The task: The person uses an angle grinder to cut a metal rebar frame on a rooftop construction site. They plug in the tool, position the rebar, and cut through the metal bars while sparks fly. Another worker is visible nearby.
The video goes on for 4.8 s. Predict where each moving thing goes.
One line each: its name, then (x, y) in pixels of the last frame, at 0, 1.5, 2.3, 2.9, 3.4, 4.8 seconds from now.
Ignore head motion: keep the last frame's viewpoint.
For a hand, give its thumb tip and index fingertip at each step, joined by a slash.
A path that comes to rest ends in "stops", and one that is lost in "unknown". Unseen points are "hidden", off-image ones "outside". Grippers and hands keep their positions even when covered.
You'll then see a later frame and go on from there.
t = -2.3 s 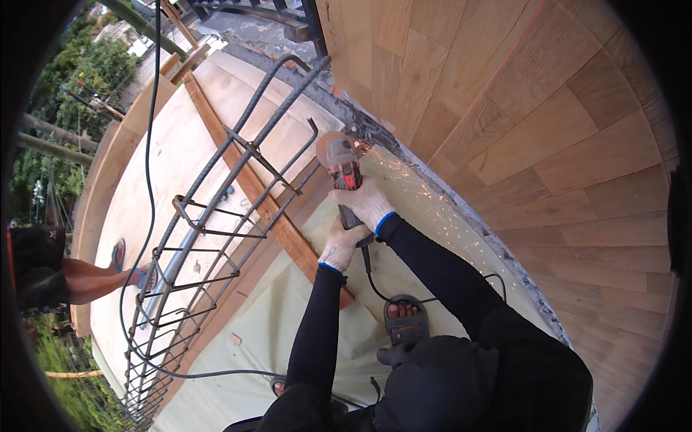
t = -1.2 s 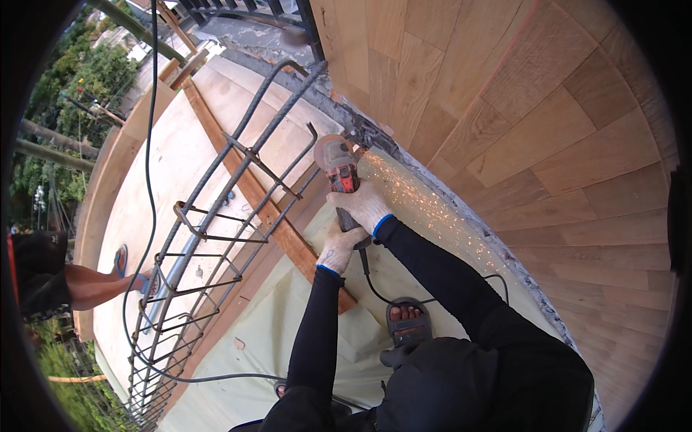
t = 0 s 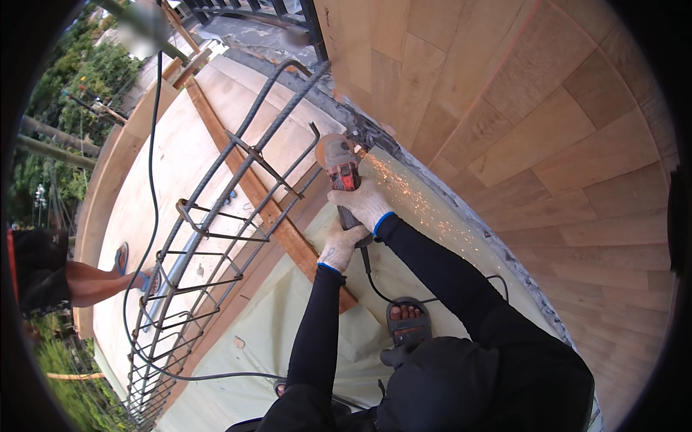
red and grey corded angle grinder: (344, 177) (355, 172) (354, 173) (365, 198) (366, 206) (336, 282)
left hand: (366, 227)/(359, 209) (374, 221)/(374, 214) (376, 222)/(371, 207) (383, 253)/(377, 237) (387, 258)/(377, 246) (378, 312)/(360, 289)
right hand: (331, 197)/(346, 189) (347, 187)/(351, 187) (347, 190)/(350, 183) (355, 219)/(357, 201) (354, 226)/(359, 216) (361, 125)/(364, 122)

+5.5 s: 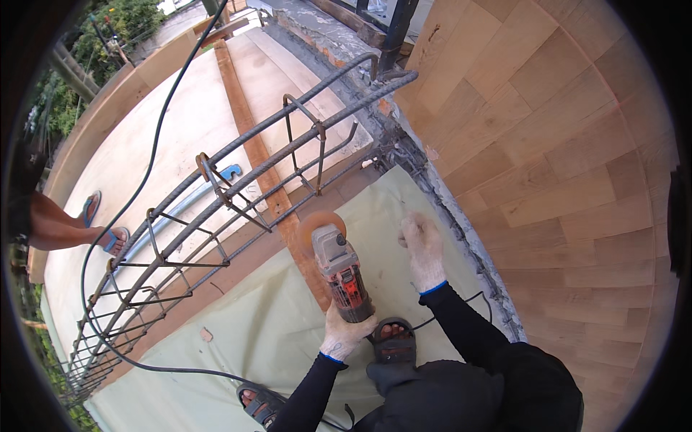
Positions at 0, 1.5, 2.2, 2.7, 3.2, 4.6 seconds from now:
red and grey corded angle grinder: (344, 275) (366, 189) stops
left hand: (376, 317)/(362, 297) (386, 241)/(375, 224) stops
right hand: (405, 222)/(408, 213) (356, 204)/(361, 211) (353, 198)/(361, 207) stops

